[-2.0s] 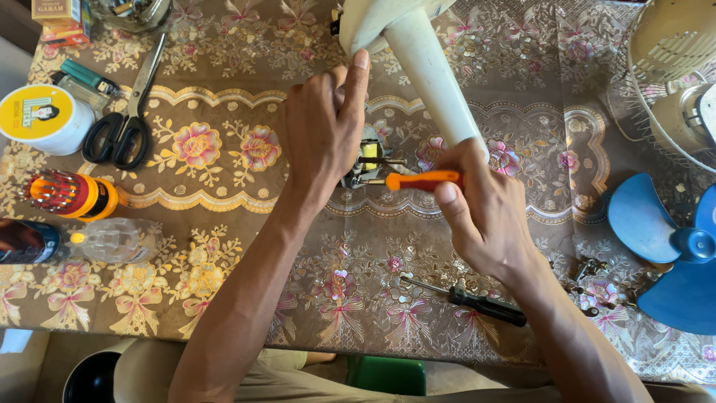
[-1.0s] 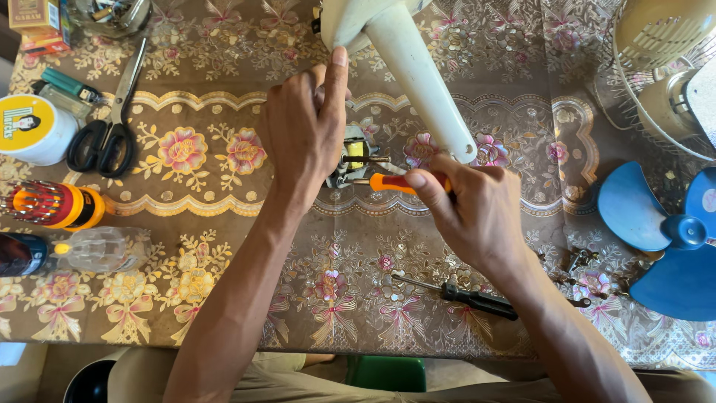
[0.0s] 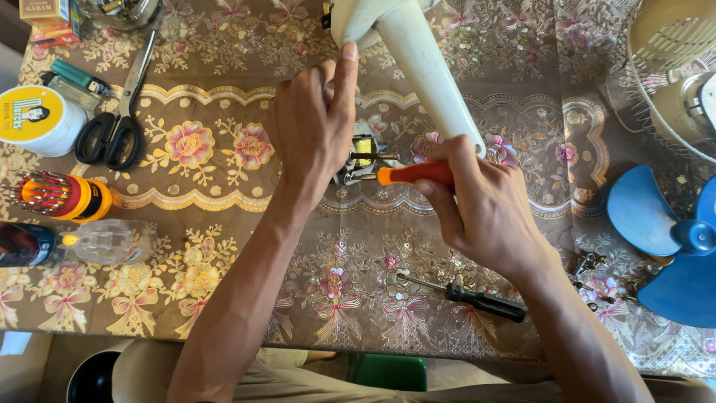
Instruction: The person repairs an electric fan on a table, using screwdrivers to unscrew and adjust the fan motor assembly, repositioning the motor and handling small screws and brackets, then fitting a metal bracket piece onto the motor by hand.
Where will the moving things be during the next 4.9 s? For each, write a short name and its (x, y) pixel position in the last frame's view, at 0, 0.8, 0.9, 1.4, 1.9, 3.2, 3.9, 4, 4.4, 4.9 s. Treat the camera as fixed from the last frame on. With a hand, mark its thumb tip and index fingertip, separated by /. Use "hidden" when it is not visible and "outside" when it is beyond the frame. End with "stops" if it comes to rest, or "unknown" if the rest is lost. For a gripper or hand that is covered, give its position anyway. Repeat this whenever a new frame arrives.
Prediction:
right hand: (422, 182)/(435, 157) (416, 175)/(434, 166) (417, 176)/(433, 149) (419, 168)/(427, 160) (409, 189)/(431, 161) (422, 185)/(438, 164) (425, 177)/(441, 163) (418, 177)/(440, 172) (423, 189)/(440, 165) (419, 160)/(429, 178)

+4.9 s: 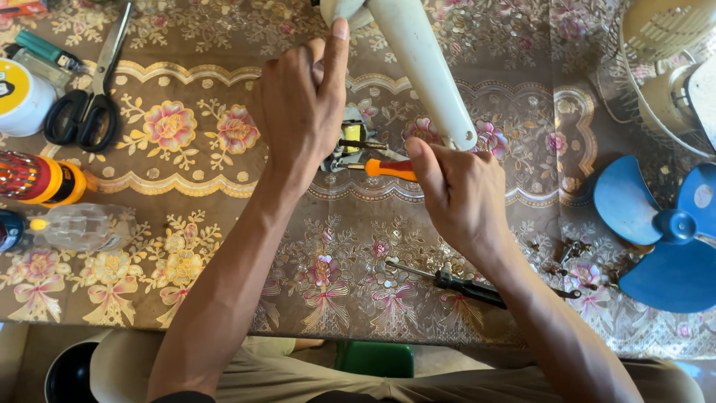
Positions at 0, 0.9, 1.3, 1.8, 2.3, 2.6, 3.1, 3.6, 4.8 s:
orange and red screwdriver: (397, 169) (452, 271) stops
black-handled screwdriver: (458, 284) (449, 277) (454, 191) (442, 160) (417, 163) (416, 171) (421, 163) (422, 159) (420, 177)
left hand: (341, 26)/(334, 81) (321, 65)/(310, 82) (341, 46)/(326, 69) (348, 29)/(326, 90) (346, 29)/(326, 91) (345, 27)/(330, 85) stops
right hand: (411, 144)/(420, 163) (453, 304)/(464, 265) (467, 208)/(468, 176) (450, 177)/(453, 148) (428, 178)/(432, 156) (429, 172)/(434, 153) (454, 170)/(464, 152) (451, 169)/(475, 139) (455, 165)/(493, 182)

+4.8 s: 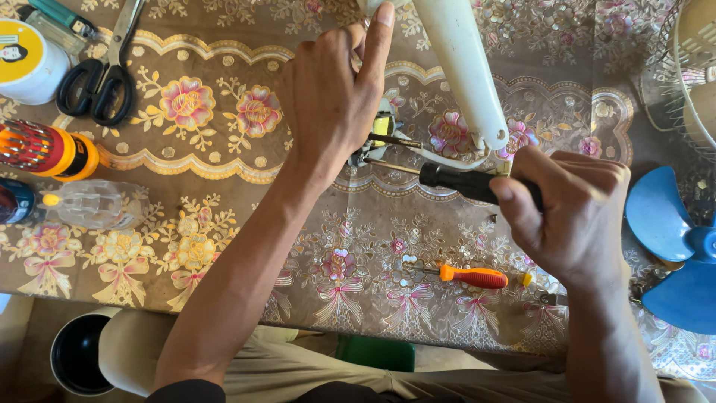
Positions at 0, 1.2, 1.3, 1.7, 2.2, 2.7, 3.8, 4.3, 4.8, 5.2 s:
black-handled screwdriver: (452, 180) (456, 170) (456, 172) (459, 172) (451, 185) (450, 224) (428, 261) stops
metal fan motor: (377, 133) (380, 132) (380, 131) (383, 133) (385, 131) (390, 140) (395, 194) stops
left hand: (387, 14)/(361, 72) (387, 10)/(372, 60) (387, 10)/(374, 59) (390, 13)/(376, 57) (390, 11)/(384, 56) (405, 22)/(392, 69) (462, 134)/(402, 116) (466, 91)/(426, 114) (460, 98)/(420, 114) (464, 101)/(426, 119)
right hand: (493, 172)/(529, 190) (475, 185)/(507, 160) (477, 182)/(508, 161) (469, 185)/(484, 159) (468, 186)/(472, 179) (470, 238)/(459, 217) unknown

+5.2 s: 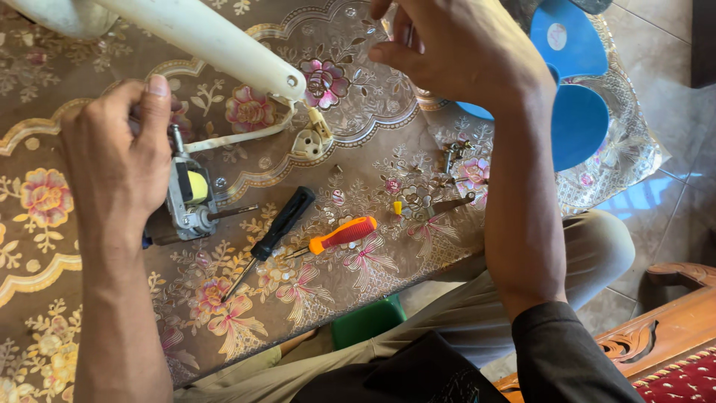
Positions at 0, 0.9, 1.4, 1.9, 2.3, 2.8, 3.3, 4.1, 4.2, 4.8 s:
cream plastic pivot bracket: (312, 135) (308, 130) (254, 102) (255, 112) (323, 135) (288, 106) (234, 107) (224, 106) (220, 101) (207, 79)
bent metal link strip: (450, 205) (450, 205) (450, 205) (450, 205) (450, 205) (450, 205) (450, 205) (351, 12) (328, 14) (327, 119)
left hand: (161, 74)/(169, 107) (157, 85)/(151, 109) (271, 148)/(219, 85) (253, 132)/(220, 106) (0, 69)/(29, 75) (234, 130)/(197, 91) (244, 131)/(222, 102) (201, 129)/(212, 93) (190, 123)/(208, 89) (208, 122)/(177, 73)
right hand: (372, 55)/(385, 18) (319, 145)/(302, 106) (272, 112)/(261, 61) (271, 113)/(272, 79) (333, 149)/(320, 99) (301, 133)/(290, 84) (417, 195)/(413, 156) (330, 0)/outside (302, 3)/outside (281, 85)/(299, 80)

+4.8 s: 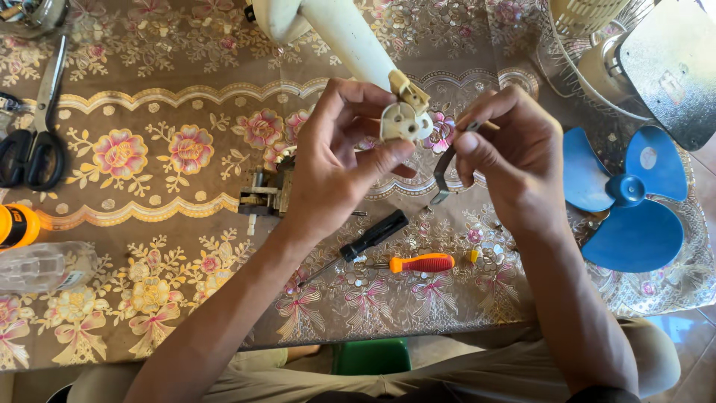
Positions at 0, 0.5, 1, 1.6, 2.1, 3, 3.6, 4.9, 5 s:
cream plastic pivot bracket: (406, 113) (416, 127) (417, 131) (428, 148) (422, 143) (407, 125) (412, 134) (414, 144) (412, 145)
bent metal link strip: (443, 166) (431, 176) (424, 179) (413, 185) (409, 196) (425, 186) (428, 188) (418, 192) (416, 194)
left hand: (406, 145)/(392, 103) (417, 161)/(393, 97) (418, 168)/(410, 99) (408, 156)/(427, 124) (424, 163)/(435, 113) (412, 152)/(399, 114) (421, 158)/(405, 119) (426, 166)/(430, 127) (423, 163)/(431, 133)
right hand: (462, 135)/(473, 135) (447, 149)/(458, 141) (440, 156)/(450, 145) (433, 157)/(440, 146) (435, 152)/(441, 144) (439, 159)/(450, 148) (441, 159)/(454, 151) (434, 163)/(446, 152) (433, 166)/(445, 153)

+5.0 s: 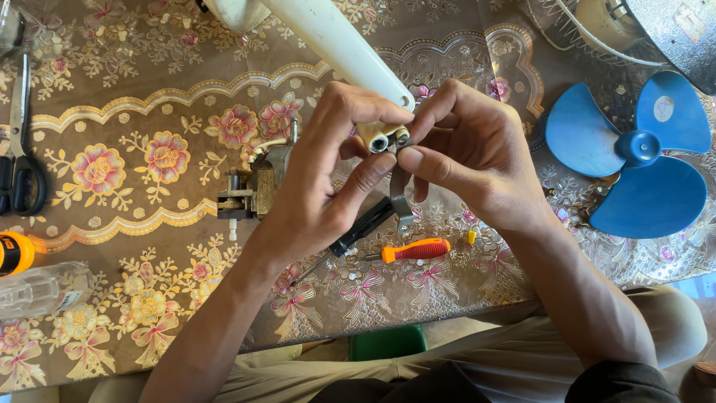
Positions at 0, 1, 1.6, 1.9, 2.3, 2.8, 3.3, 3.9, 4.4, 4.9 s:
cream plastic pivot bracket: (381, 137) (380, 149) (383, 153) (376, 149) (344, 121) (317, 114) (322, 115) (326, 116) (372, 133) (399, 161)
bent metal link strip: (398, 186) (405, 197) (406, 199) (401, 193) (379, 166) (348, 153) (354, 152) (358, 153) (402, 169) (424, 207)
small screw: hidden hidden hidden hidden hidden hidden hidden (519, 211) (475, 191) (417, 165)
left hand: (396, 155)/(400, 120) (389, 159)/(389, 141) (393, 162)/(393, 150) (385, 155)/(386, 145) (357, 128)/(357, 117) (333, 123)/(325, 125) (338, 127)/(329, 116) (345, 126)/(334, 119) (389, 140)/(384, 124) (407, 175)/(405, 157)
right hand: (410, 155)/(422, 139) (407, 167)/(428, 154) (409, 170)/(432, 157) (413, 145)/(428, 141) (464, 119)/(466, 110) (517, 185)/(518, 176) (526, 203)/(533, 197) (519, 210)/(522, 206) (411, 149)/(421, 127) (422, 172)/(434, 164)

